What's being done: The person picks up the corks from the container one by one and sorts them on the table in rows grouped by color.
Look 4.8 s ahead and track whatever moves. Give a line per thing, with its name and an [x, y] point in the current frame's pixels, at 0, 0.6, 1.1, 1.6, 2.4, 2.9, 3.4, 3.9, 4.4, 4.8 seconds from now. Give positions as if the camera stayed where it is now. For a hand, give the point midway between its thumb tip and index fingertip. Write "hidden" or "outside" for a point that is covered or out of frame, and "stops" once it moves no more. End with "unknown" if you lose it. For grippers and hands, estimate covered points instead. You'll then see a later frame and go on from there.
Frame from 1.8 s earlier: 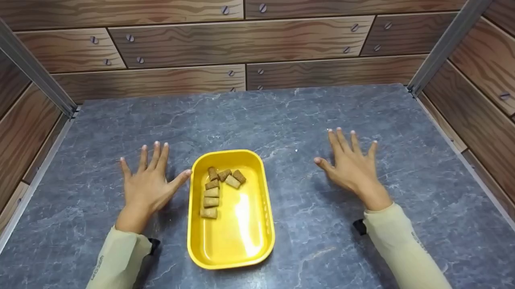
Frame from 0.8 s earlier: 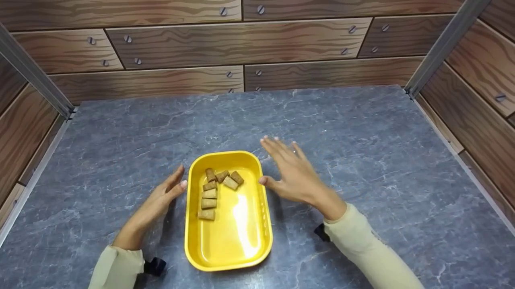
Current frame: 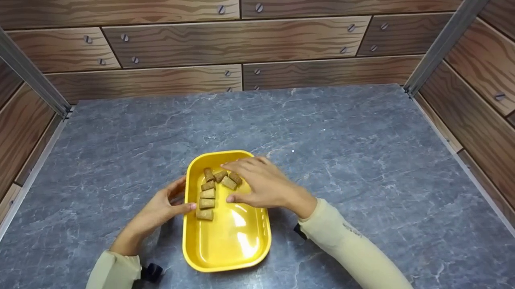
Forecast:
light tan cork: [204, 214] [204, 214] [204, 214] [205, 215] [208, 215] [208, 217] [211, 211] [230, 179] [268, 149] [294, 150]
right hand: [232, 184] [219, 206] [214, 217] [213, 218] [217, 216] [217, 218] [219, 211] [238, 183] [276, 154] [300, 155]

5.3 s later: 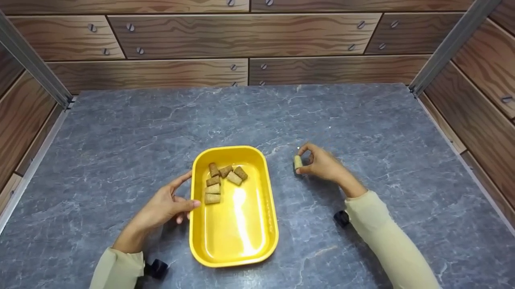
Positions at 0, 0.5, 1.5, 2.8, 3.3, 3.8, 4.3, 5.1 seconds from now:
light tan cork: [212, 198] [212, 198] [212, 198] [212, 198] [212, 198] [212, 198] [210, 199] [251, 160]
right hand: [304, 166] [302, 168] [284, 154] [220, 193] [222, 197] [222, 202] [219, 203] [259, 164]

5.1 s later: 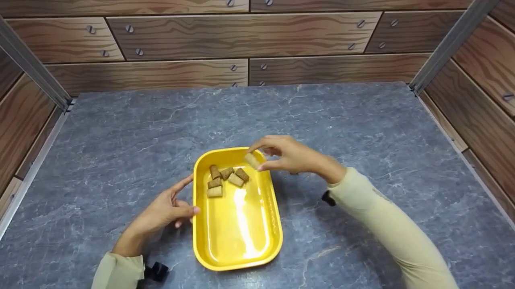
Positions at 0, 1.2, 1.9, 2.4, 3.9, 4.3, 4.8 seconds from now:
light tan cork: [253, 161] [309, 165] [311, 168] stops
right hand: [261, 165] [313, 168] [315, 171] [316, 171] [317, 173] [318, 174] [322, 172]

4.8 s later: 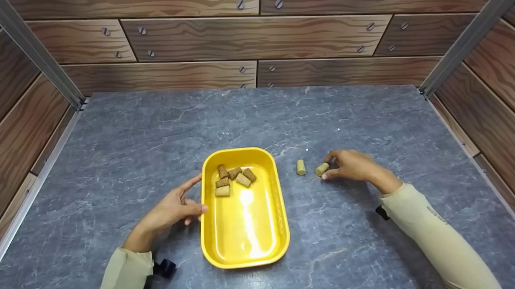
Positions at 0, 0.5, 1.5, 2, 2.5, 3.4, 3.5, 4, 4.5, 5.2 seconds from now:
right hand: [329, 174] [327, 174] [330, 170] [328, 168] [326, 166] [281, 165] [275, 165] [246, 170] [234, 181] [233, 189]

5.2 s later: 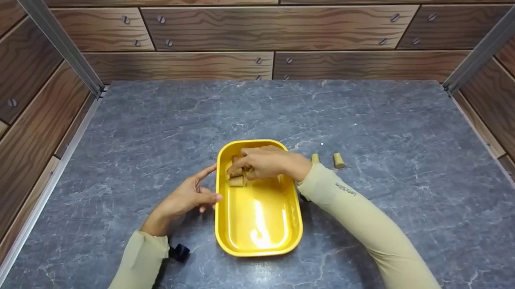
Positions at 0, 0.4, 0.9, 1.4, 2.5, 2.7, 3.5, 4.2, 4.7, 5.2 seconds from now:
light tan cork: [236, 181] [236, 181] [236, 181] [237, 182] [253, 172] [264, 165] [321, 153] [361, 156] [363, 160] [360, 160]
right hand: [246, 180] [248, 180] [248, 182] [248, 185] [262, 177] [273, 168] [328, 158] [365, 160] [369, 165] [365, 163]

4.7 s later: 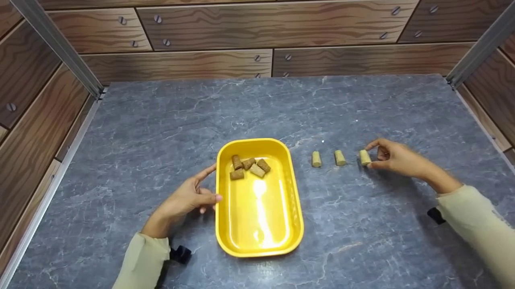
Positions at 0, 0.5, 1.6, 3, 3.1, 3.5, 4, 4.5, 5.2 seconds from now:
light tan cork: [257, 171] [257, 171] [257, 171] [257, 171] [257, 171] [257, 171] [256, 170] [256, 170] [251, 183]
right hand: [371, 162] [367, 160] [370, 154] [277, 157] [273, 159] [261, 167] [262, 176] [263, 174] [258, 188]

